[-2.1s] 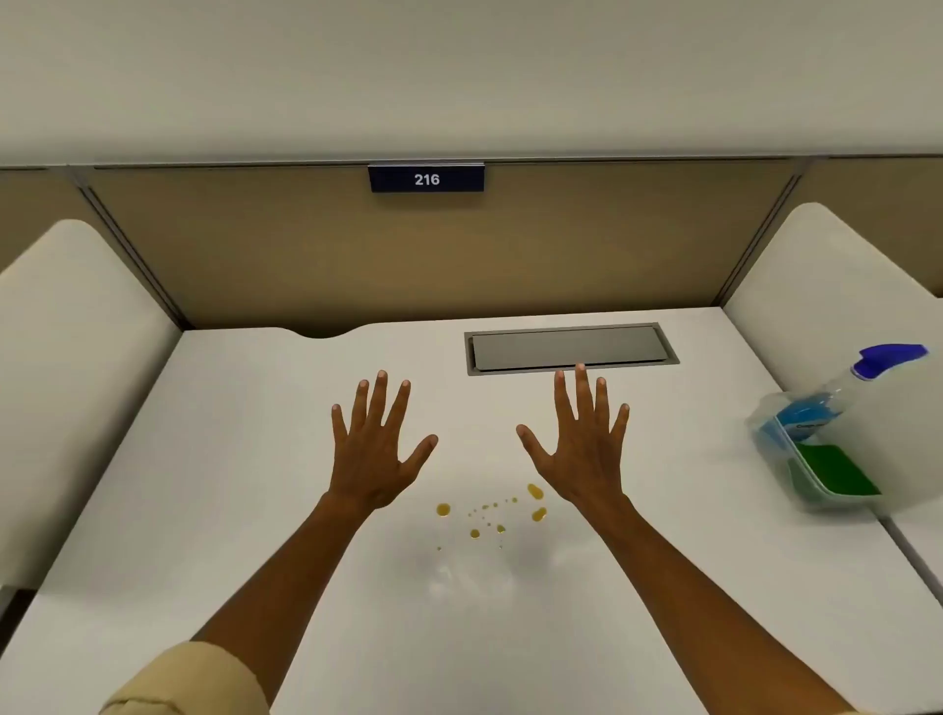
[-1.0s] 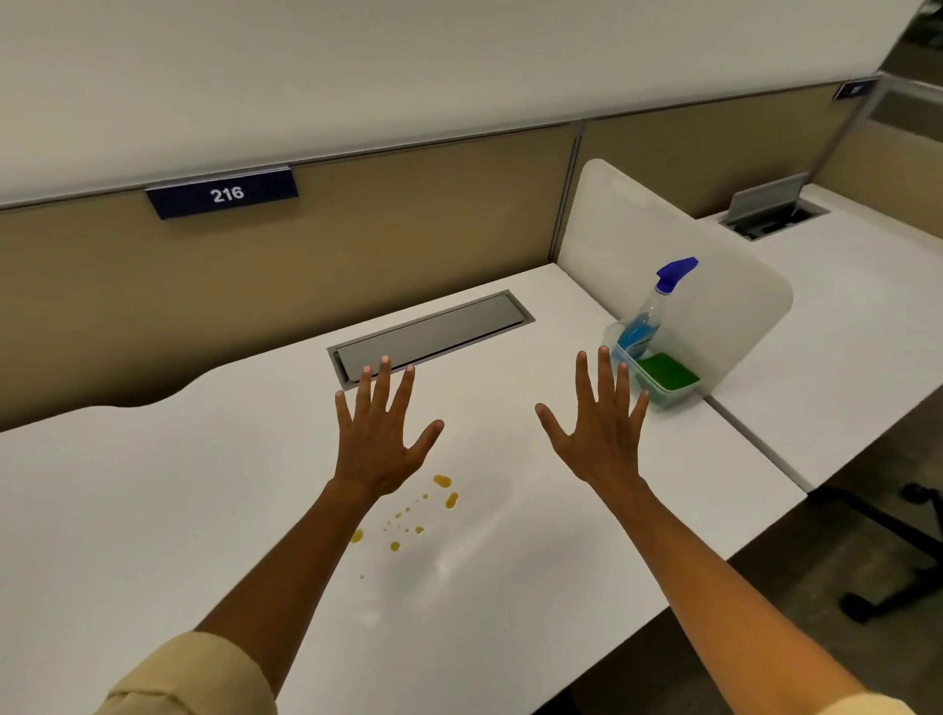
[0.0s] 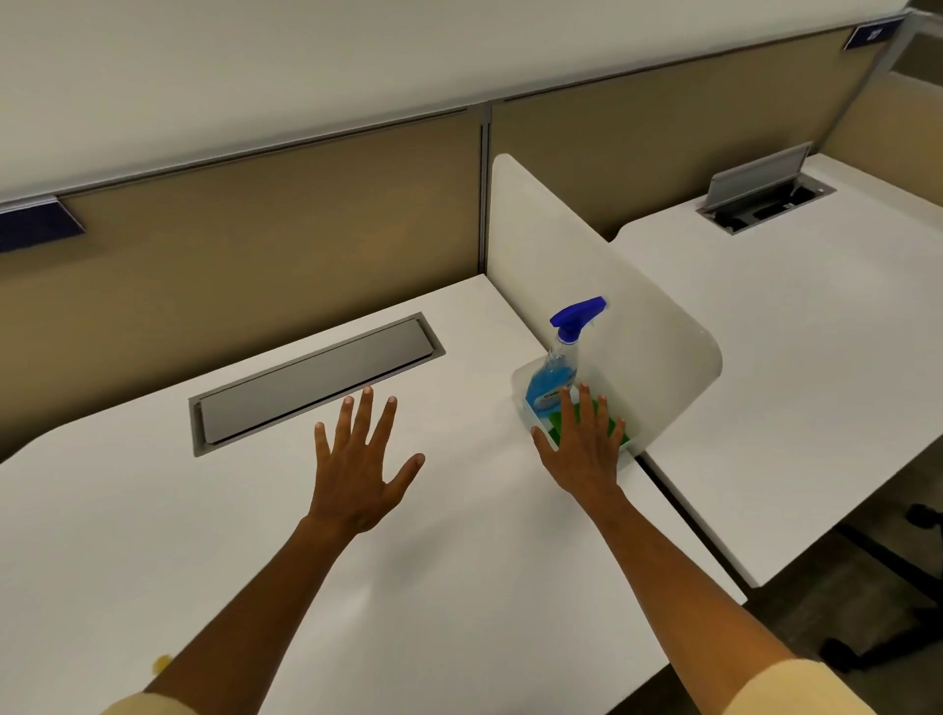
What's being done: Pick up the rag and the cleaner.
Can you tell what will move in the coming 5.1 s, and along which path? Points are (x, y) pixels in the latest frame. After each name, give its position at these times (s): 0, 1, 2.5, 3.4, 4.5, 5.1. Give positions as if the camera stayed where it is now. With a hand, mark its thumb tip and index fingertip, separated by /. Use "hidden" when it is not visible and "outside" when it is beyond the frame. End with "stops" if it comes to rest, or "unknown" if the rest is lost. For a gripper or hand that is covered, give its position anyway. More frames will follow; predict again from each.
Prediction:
green rag: (558, 427) (566, 428) outside outside (197, 405) (166, 405)
left hand: (419, 455)/(388, 399) (441, 431)/(417, 388) outside outside outside/(116, 248) outside/(66, 251)
right hand: (534, 430)/(567, 389) (571, 404)/(578, 408) outside outside (546, 333)/(594, 329) (556, 340)/(589, 329)

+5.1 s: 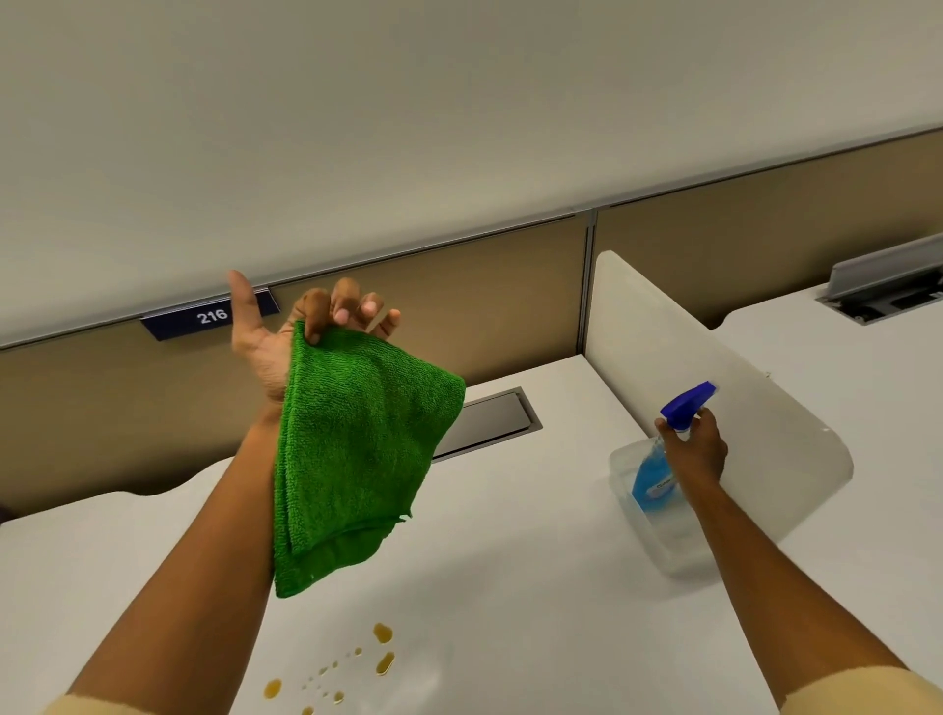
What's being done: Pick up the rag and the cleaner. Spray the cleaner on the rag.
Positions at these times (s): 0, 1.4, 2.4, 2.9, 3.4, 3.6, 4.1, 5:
green rag: (354, 450) outside outside (6, 484) (135, 464) (185, 474) (322, 487) (463, 488)
spray bottle of blue cleaner: (665, 457) (39, 714) outside outside (268, 693) (323, 667) (532, 626) (653, 627)
left hand: (248, 269)/(317, 338) outside outside outside outside/(24, 326) (2, 256)/(100, 345) (218, 285)/(277, 368) (405, 290)/(453, 372)
right hand: (659, 425)/(694, 416) (144, 433)/(149, 448) outside/(56, 630) (50, 597)/(157, 577) (220, 517)/(261, 521) (306, 498)/(322, 491) (518, 505)/(519, 502) (649, 564)/(645, 560)

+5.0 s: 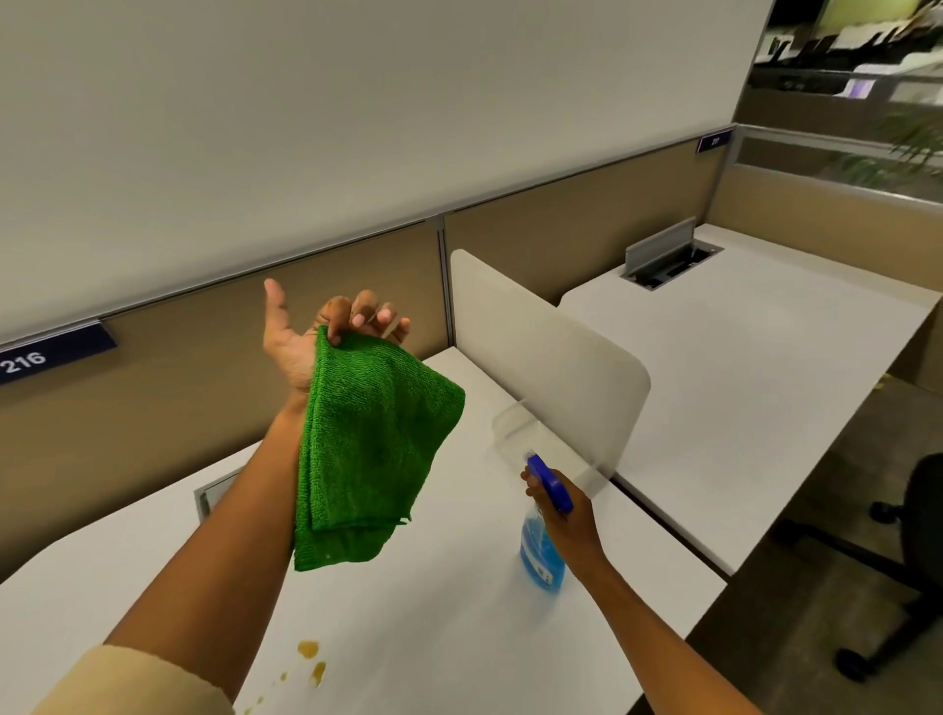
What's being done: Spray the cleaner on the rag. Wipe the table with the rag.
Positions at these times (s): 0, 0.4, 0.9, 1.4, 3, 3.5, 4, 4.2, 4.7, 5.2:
green rag: (368, 442) (376, 441) (365, 445) (306, 469) (288, 504) (378, 470) (413, 511) (413, 580) stops
left hand: (283, 279)/(342, 341) (296, 282)/(353, 344) (284, 285)/(340, 346) (211, 296)/(275, 365) (33, 383)/(138, 434) (186, 396)/(244, 443) (274, 484)/(300, 479) (287, 516)/(276, 500) (240, 621)/(211, 587) outside
right hand: (531, 482)/(529, 482) (531, 480)/(533, 472) (518, 464)/(533, 425) (392, 393)/(409, 336) unknown

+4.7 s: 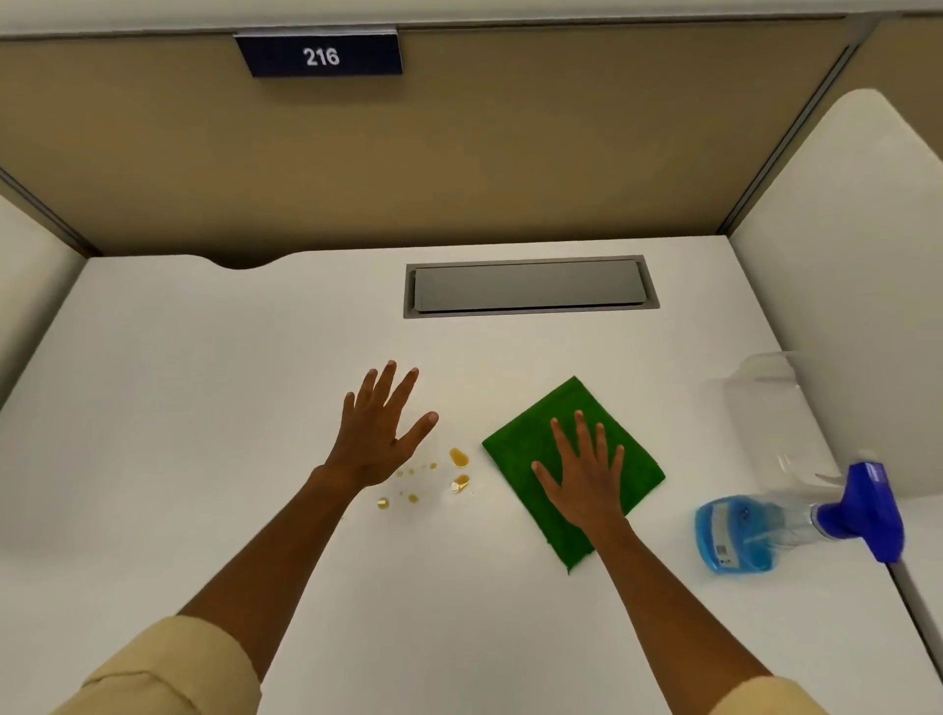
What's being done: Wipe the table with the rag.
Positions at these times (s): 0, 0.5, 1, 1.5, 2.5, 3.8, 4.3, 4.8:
green rag: (573, 469) (570, 469) (517, 447) (305, 498) (546, 491) (331, 457) (354, 530) (421, 425)
left hand: (431, 416)/(412, 368) (275, 464)/(259, 428) (238, 487)/(225, 450) (230, 486)/(219, 449) (284, 479)/(266, 436) (265, 466)/(256, 431) (274, 471)/(260, 434) (274, 469)/(261, 434)
right hand: (534, 462)/(558, 420) (534, 452)/(558, 419) (480, 423)/(511, 399) (251, 500)/(286, 452) (502, 461)/(547, 442) (272, 457)/(307, 415) (301, 522)/(338, 476) (372, 415)/(410, 383)

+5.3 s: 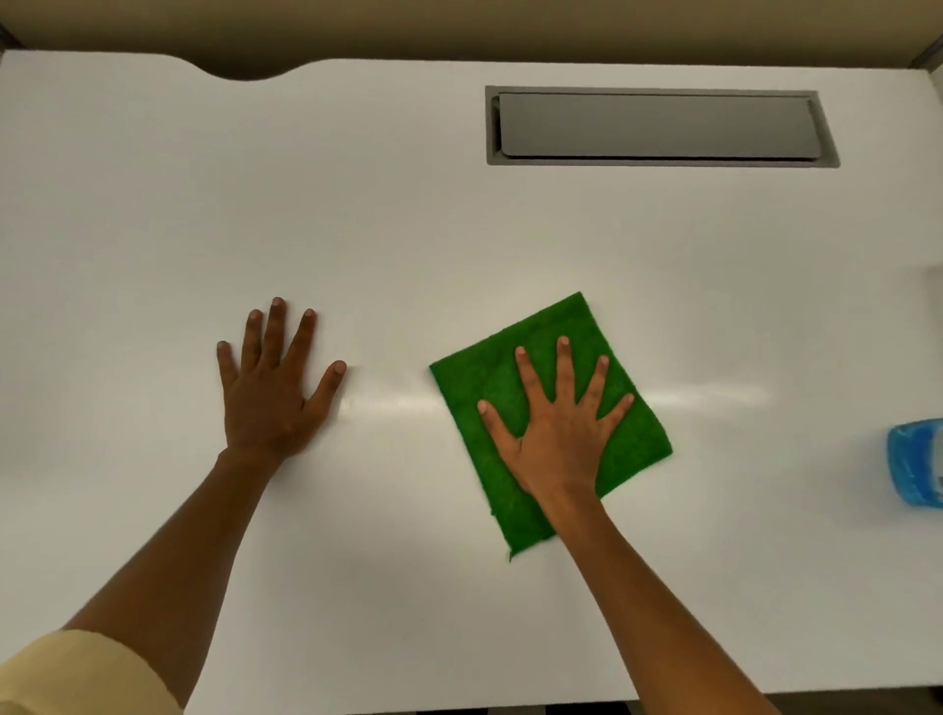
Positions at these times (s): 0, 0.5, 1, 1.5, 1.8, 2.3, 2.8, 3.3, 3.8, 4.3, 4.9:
green rag: (550, 420) (675, 346) (717, 393) (508, 311) (397, 397) (524, 478) (675, 401) (567, 309) (436, 384) (477, 480) (509, 488)
left hand: (334, 366)/(307, 315) (335, 366)/(306, 314) (334, 364)/(308, 316) (310, 356)/(303, 314) (313, 355)/(286, 307) (328, 364)/(295, 315) (337, 366)/(302, 315) (340, 367)/(305, 314) (330, 364)/(298, 311) (349, 390)/(314, 325) (440, 412)/(434, 410)
right hand: (487, 402)/(527, 351) (618, 319)/(662, 286) (663, 349)/(715, 332) (448, 283)/(496, 248) (325, 394)/(358, 335) (463, 461)/(502, 402) (618, 362)/(666, 334) (509, 275)/(559, 248) (370, 373)/(409, 318) (412, 482)/(439, 411) (539, 551)/(577, 493)

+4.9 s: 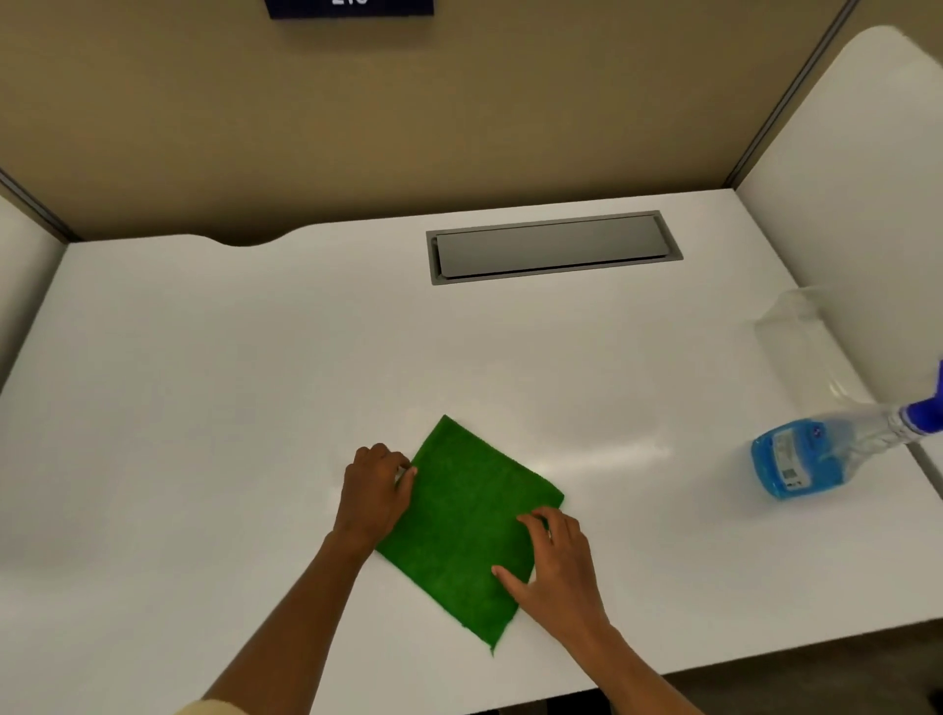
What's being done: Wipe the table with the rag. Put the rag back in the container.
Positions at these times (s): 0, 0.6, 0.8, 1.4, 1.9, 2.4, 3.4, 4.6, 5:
green rag: (467, 523) (460, 518) (475, 496) (576, 400) (690, 369) (775, 387) (750, 311) (832, 274) (894, 268)
left hand: (410, 471)/(406, 471) (405, 481)/(401, 491) (412, 465)/(410, 473) (570, 324)/(559, 305) (737, 243)/(719, 213) (764, 283)/(717, 276) (728, 312)/(702, 292) (787, 246)/(815, 222) (826, 232)/(817, 242)
right hand: (493, 569)/(520, 521) (523, 528)/(523, 519) (547, 507)/(547, 493) (608, 457)/(625, 411) (683, 344)/(688, 326) (770, 343)/(749, 322) (784, 298)/(758, 258) (897, 246)/(857, 217) (932, 255)/(932, 236)

